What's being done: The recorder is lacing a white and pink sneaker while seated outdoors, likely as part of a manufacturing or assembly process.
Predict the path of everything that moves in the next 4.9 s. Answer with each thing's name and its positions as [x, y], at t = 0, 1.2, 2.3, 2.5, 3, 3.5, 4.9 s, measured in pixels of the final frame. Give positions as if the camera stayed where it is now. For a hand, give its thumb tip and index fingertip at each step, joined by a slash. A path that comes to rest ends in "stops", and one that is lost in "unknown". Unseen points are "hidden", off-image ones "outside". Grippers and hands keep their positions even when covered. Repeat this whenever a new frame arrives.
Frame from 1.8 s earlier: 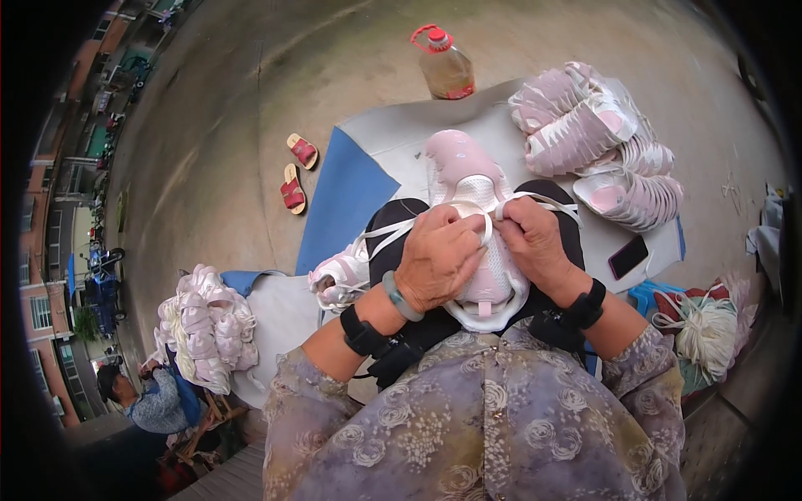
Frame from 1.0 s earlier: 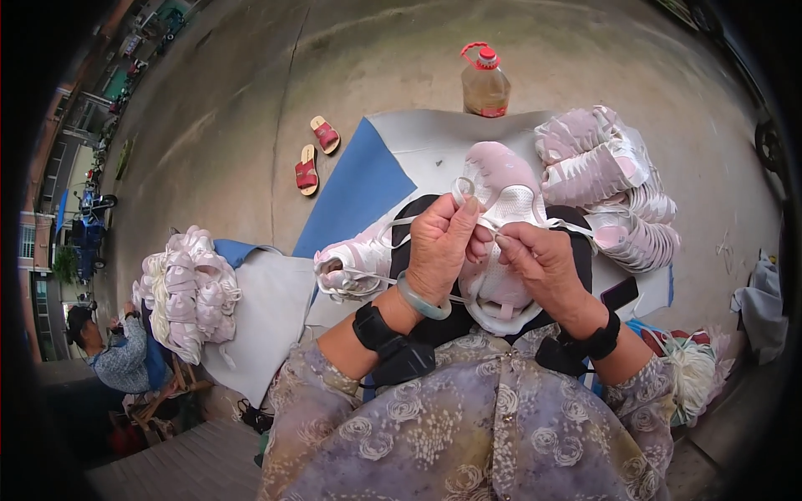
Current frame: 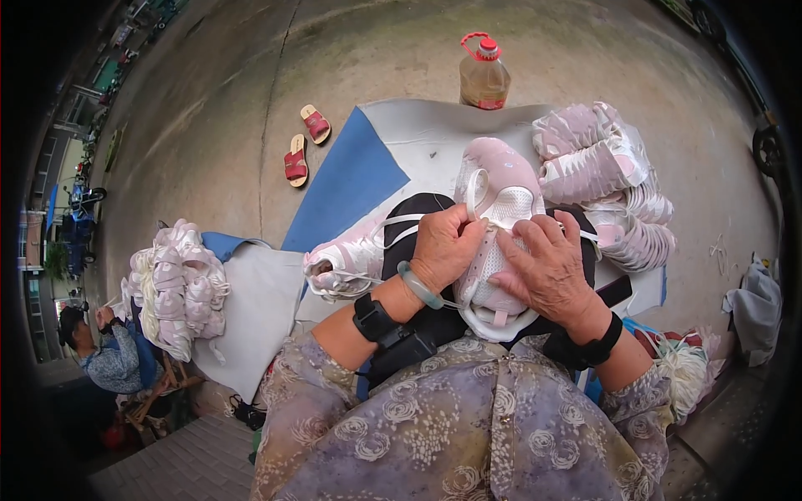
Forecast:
white shoelace: [491, 225] [498, 208] [495, 222] [492, 222] [488, 229] [497, 239] [493, 239]
left hand: [483, 223]/[478, 227] [495, 215]/[485, 212] [478, 244]/[474, 233] [475, 243]/[470, 236] [482, 238]/[485, 235] [475, 242]/[462, 241] [474, 245]/[467, 236]
right hand: [499, 278]/[506, 239] [508, 251]/[509, 219] [499, 239]/[505, 225] [495, 241]/[505, 225] [496, 241]/[504, 225] [561, 291]/[565, 284] [533, 296]/[534, 293]

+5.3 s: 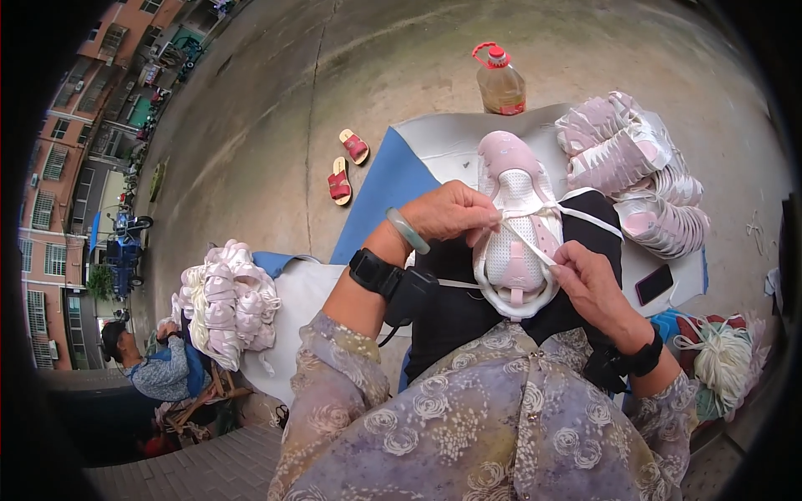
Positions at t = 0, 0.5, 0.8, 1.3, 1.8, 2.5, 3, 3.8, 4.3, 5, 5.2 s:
white and pink sneaker upper: [516, 225] [519, 225] [517, 227] [517, 227] [512, 230] [521, 231] [525, 232] [538, 229] [530, 231] stops
white shoelace: [511, 220] [511, 220] [509, 220] [527, 237] [525, 216] [547, 220] [552, 224] [518, 224] [508, 226] [506, 240] [504, 242]
left hand: [499, 224]/[492, 236] [487, 191]/[488, 212] [467, 173]/[476, 195] [503, 237]/[505, 217] [513, 218]/[499, 192] [533, 225]/[518, 182] [537, 229]/[535, 225] [367, 264]/[362, 269] [187, 286]/[191, 272] [309, 285]/[313, 296] [367, 277]/[370, 291]
right hand: [555, 268]/[562, 271] [553, 273]/[561, 276] [608, 299]/[614, 300] [652, 381]/[655, 372] [532, 252]/[547, 206] [555, 244]/[557, 214] [561, 231]/[555, 223] [565, 254]/[576, 224] [559, 253]/[570, 213] [555, 210]/[555, 216] [556, 208]/[556, 212]

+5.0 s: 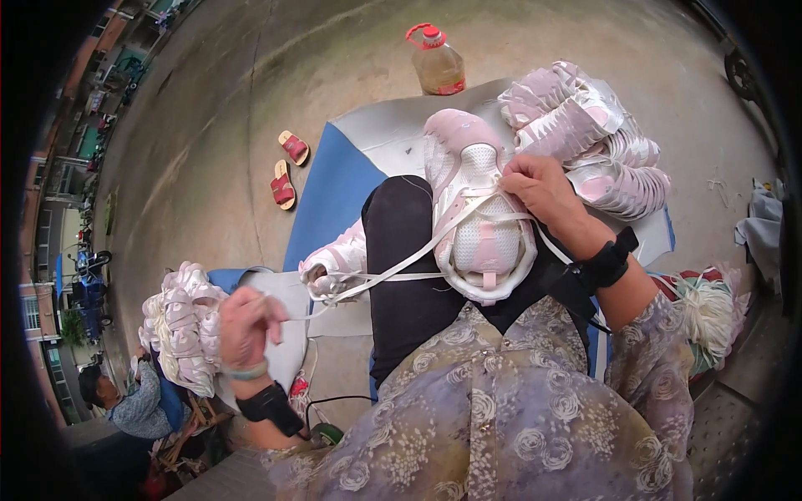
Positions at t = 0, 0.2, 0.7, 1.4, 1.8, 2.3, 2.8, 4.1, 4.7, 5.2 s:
white shoelace: [454, 220] [453, 223] [459, 218] [458, 218] [462, 209] [574, 265] [510, 240] [473, 185] [533, 283] [514, 296]
left hand: [253, 298]/[259, 309] [312, 281]/[317, 295] [312, 274]/[317, 287] [205, 349]/[209, 357] [181, 309]/[188, 313] [163, 177]/[160, 154] [328, 100]/[341, 99] [449, 161]/[457, 170] [515, 319]/[516, 324] [501, 333]/[474, 325]
right hand: [505, 183]/[506, 189] [506, 181]/[506, 185] [512, 168]/[516, 173] [512, 176]/[502, 163] [538, 257]/[545, 222] unknown

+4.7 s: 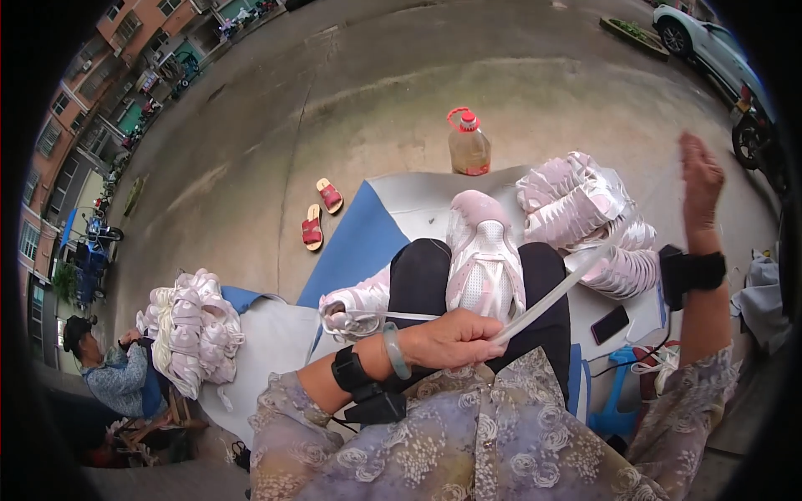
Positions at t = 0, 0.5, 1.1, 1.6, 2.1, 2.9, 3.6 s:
white shoelace: [518, 326] [503, 344] [507, 337] [507, 329] [496, 325] [494, 316] [489, 326]
left hand: [501, 348]/[502, 357] [489, 363]/[468, 357] [502, 370]/[478, 371] [498, 362]/[478, 372] [496, 365]/[477, 359] [498, 360]/[483, 353] [496, 394]/[485, 384]
right hand: [690, 137]/[682, 127] [571, 219]/[575, 215] [473, 281]/[476, 280] [481, 258]/[487, 253] [503, 265]/[508, 259] [485, 234]/[506, 239] [515, 301]/[515, 267]

